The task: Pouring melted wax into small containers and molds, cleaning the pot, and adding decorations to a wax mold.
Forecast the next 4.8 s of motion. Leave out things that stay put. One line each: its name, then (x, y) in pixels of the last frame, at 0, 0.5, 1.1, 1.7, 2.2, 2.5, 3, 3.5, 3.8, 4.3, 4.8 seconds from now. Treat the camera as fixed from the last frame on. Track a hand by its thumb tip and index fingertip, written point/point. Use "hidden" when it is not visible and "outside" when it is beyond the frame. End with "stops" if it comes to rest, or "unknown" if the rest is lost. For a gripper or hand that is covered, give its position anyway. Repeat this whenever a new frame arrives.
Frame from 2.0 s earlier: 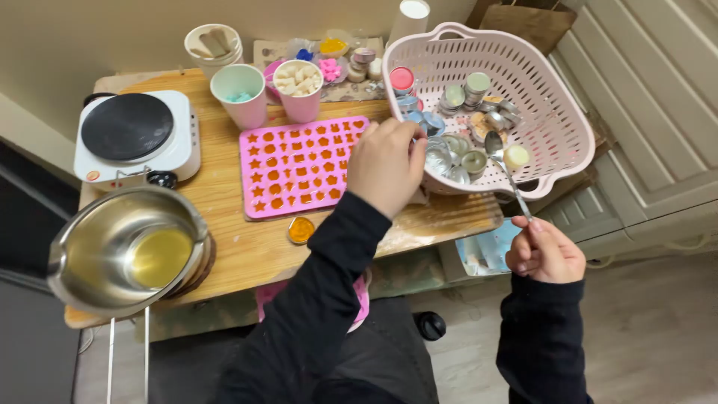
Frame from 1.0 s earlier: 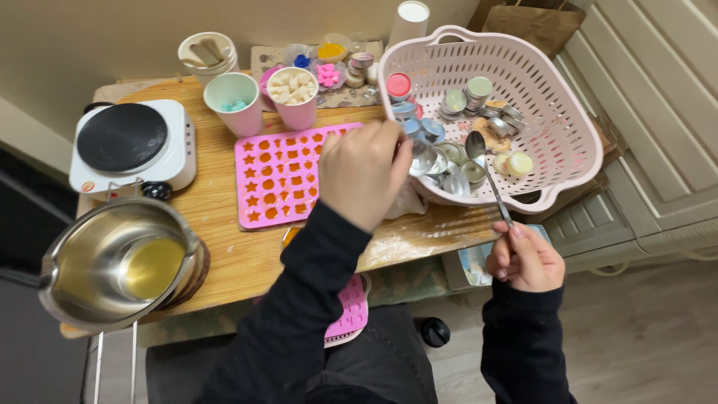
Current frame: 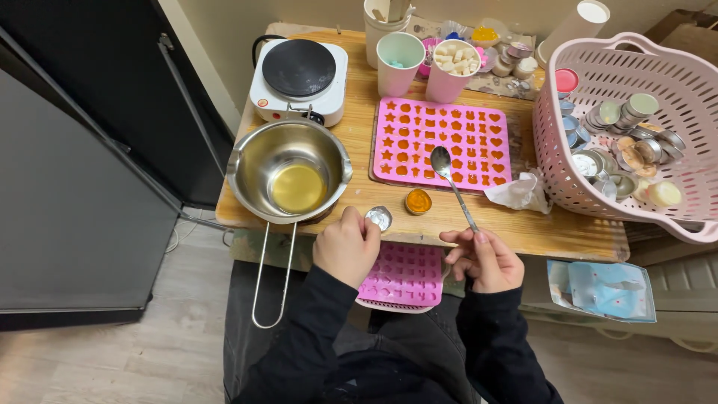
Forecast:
metal spoon: (458, 194) (465, 195) (465, 194) (459, 188) (437, 187) (382, 186) (378, 182) (379, 199) (382, 196) (422, 201) (428, 214)
steel melting pot with wire handle: (288, 172) (288, 172) (288, 172) (288, 172) (295, 166) (314, 167) (330, 166) (340, 169) (343, 168) (328, 164) (321, 159)
small silver tealight tin: (378, 219) (380, 214) (384, 204) stops
left hand: (370, 220)/(359, 231) (379, 231)/(372, 192) (399, 235)/(379, 214) (237, 240)/(314, 253) (287, 247)/(297, 277) (305, 259)/(304, 286) (312, 267)/(316, 290) (324, 266)/(325, 288) (328, 265)/(331, 286) (318, 258)/(322, 277) (314, 255)/(317, 275)
right hand: (484, 235)/(465, 235) (491, 237)/(473, 236) (491, 236)/(474, 235) (496, 227)/(478, 227) (482, 216)/(465, 219) (428, 198)/(422, 206) (412, 186)/(409, 191) (413, 200)/(415, 220) (423, 196)/(422, 216) (467, 204)/(464, 222) (466, 222)/(460, 239)

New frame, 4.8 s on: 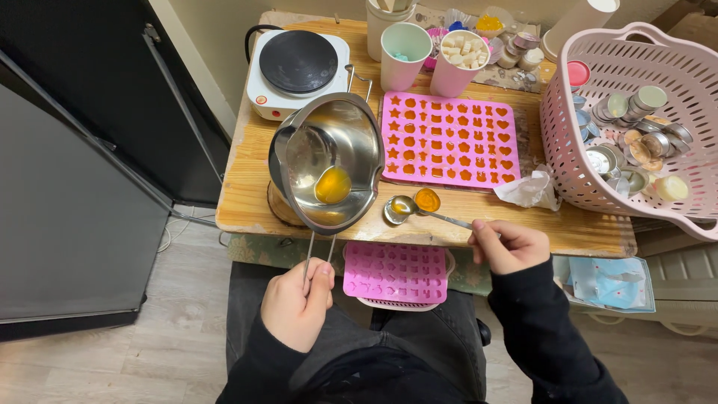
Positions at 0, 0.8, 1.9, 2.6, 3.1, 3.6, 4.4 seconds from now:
metal spoon: (439, 217) (443, 211) (400, 204) (441, 208) (440, 218) (440, 216) (398, 198)
steel melting pot with wire handle: (328, 164) (336, 166) (364, 176) (340, 167) (341, 166) (340, 167) (356, 172)
left hand: (326, 266)/(329, 286) (332, 269)/(336, 286) (353, 276)/(352, 287) (335, 268)/(339, 278) (336, 268)/(340, 278) (335, 270)/(339, 280) (347, 276)/(347, 286)
right hand: (478, 225)/(471, 241) (494, 230)/(487, 239) (443, 204)/(441, 221) (486, 212)/(479, 222) (475, 234)/(476, 238) (479, 234)/(481, 235) (435, 205)/(436, 219)

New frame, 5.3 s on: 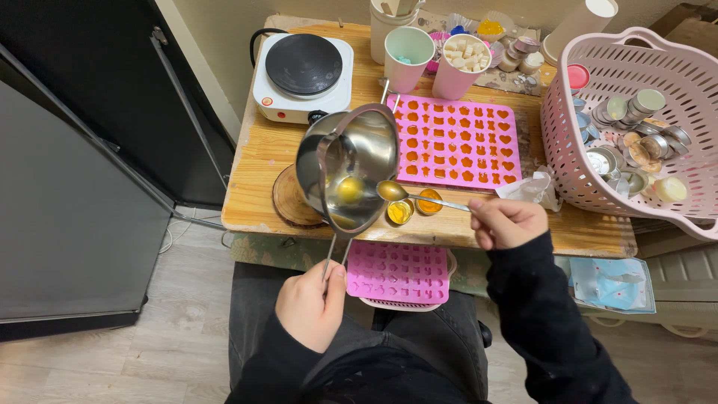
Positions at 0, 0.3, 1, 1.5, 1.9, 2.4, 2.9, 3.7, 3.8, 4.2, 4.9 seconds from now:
metal spoon: (429, 200) (447, 215) (442, 221) (450, 219) (452, 224) (452, 227) (454, 228) (443, 217) (441, 214) (438, 213) (454, 223)
steel melting pot with wire handle: (349, 168) (341, 165) (346, 167) (366, 168) (384, 172) (394, 178) (402, 180) (408, 180) stops
left hand: (342, 269)/(343, 279) (337, 266)/(340, 276) (339, 267)/(340, 276) (334, 262)/(325, 276) (337, 266)/(322, 279) (341, 271)/(326, 280) (345, 272)/(328, 278) (344, 270)/(325, 272) stops
right hand: (477, 203)/(475, 222) (489, 222)/(488, 241) (476, 241)/(478, 245) (488, 238)/(486, 249) (489, 244)/(485, 253) (492, 248)/(484, 258) (492, 253)/(485, 260) (468, 239)/(469, 229) (463, 236)/(466, 225) (458, 232)/(465, 222) (486, 246)/(486, 234)

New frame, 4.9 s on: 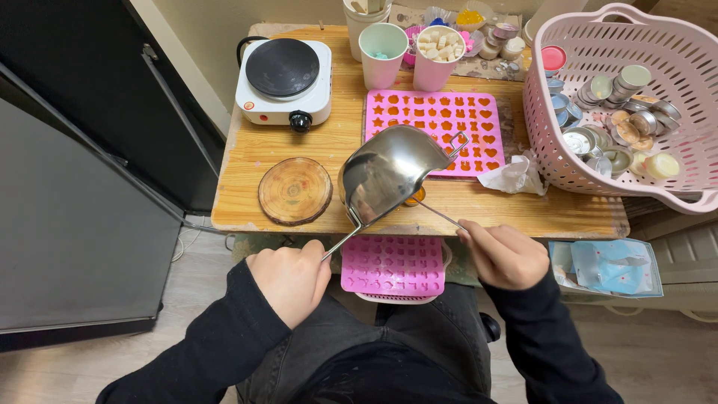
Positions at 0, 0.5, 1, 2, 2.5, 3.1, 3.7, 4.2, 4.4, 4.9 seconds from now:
metal spoon: (434, 211) (440, 221) (429, 220) (430, 216) (414, 222) (437, 204) (430, 28) outside outside outside
steel melting pot with wire handle: (390, 172) (386, 168) (384, 161) (379, 157) (378, 155) (296, 144) (281, 173) stops
left hand: (329, 261)/(311, 264) (327, 260)/(307, 266) (326, 260)/(309, 266) (325, 258)/(309, 267) (325, 256)/(311, 265) (290, 256)/(293, 278) (273, 268)/(277, 291) stops
right hand: (468, 232)/(466, 219) (478, 243)/(474, 237) (459, 241)/(458, 236) (460, 238)/(459, 233) (454, 247)/(454, 239) (484, 218)/(476, 224) (480, 17)/(472, 35) outside outside outside

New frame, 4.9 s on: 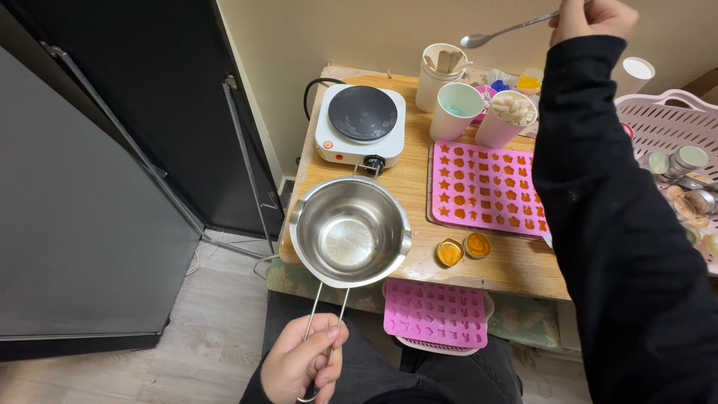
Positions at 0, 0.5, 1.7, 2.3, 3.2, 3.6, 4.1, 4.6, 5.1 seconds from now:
metal spoon: (514, 27) (472, 63) (487, 79) (487, 79) (487, 79) (487, 79) (487, 79) hidden hidden
crumpled white tissue: (557, 246) (557, 246) (557, 246) (565, 253) (491, 317) (481, 309) (465, 297) (457, 285) (453, 281)
left hand: (332, 327)/(334, 346) (332, 325)/(342, 344) (362, 378)/outside (427, 377)/(420, 390) (500, 338)/(500, 324) (468, 300)/(454, 267) (458, 284)/(441, 256) (456, 274)/(440, 254) (455, 275)/(441, 254)
right hand: outside/(560, 15) (489, 39)/(493, 60) (570, 276)/(603, 252) (561, 267)/(605, 248) (511, 339)/(517, 305) (521, 324)/(517, 306) (499, 300)/(499, 286) (494, 299)/(483, 282) (484, 293)/(471, 272)

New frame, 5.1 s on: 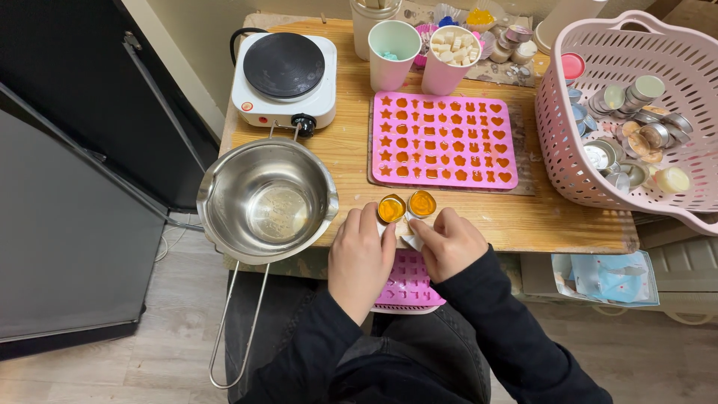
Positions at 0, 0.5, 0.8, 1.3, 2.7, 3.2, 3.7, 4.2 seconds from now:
crumpled white tissue: (406, 233) (405, 232) (404, 233) (408, 236) (407, 233) (404, 234) (405, 235) (439, 277)
left hand: (393, 228)/(376, 207) (389, 229)/(376, 217) (392, 233)/(379, 229) (397, 242)/(398, 229) (389, 239)/(394, 220) (387, 239)/(390, 221) (386, 241)/(389, 216) (392, 255)/(392, 243)
right hand: (427, 243)/(412, 223) (425, 239)/(412, 218) (424, 240)/(411, 217) (422, 244)/(408, 220) (427, 242)/(414, 221) (420, 243)/(407, 222) (424, 245)/(409, 223) (461, 267)/(437, 262)

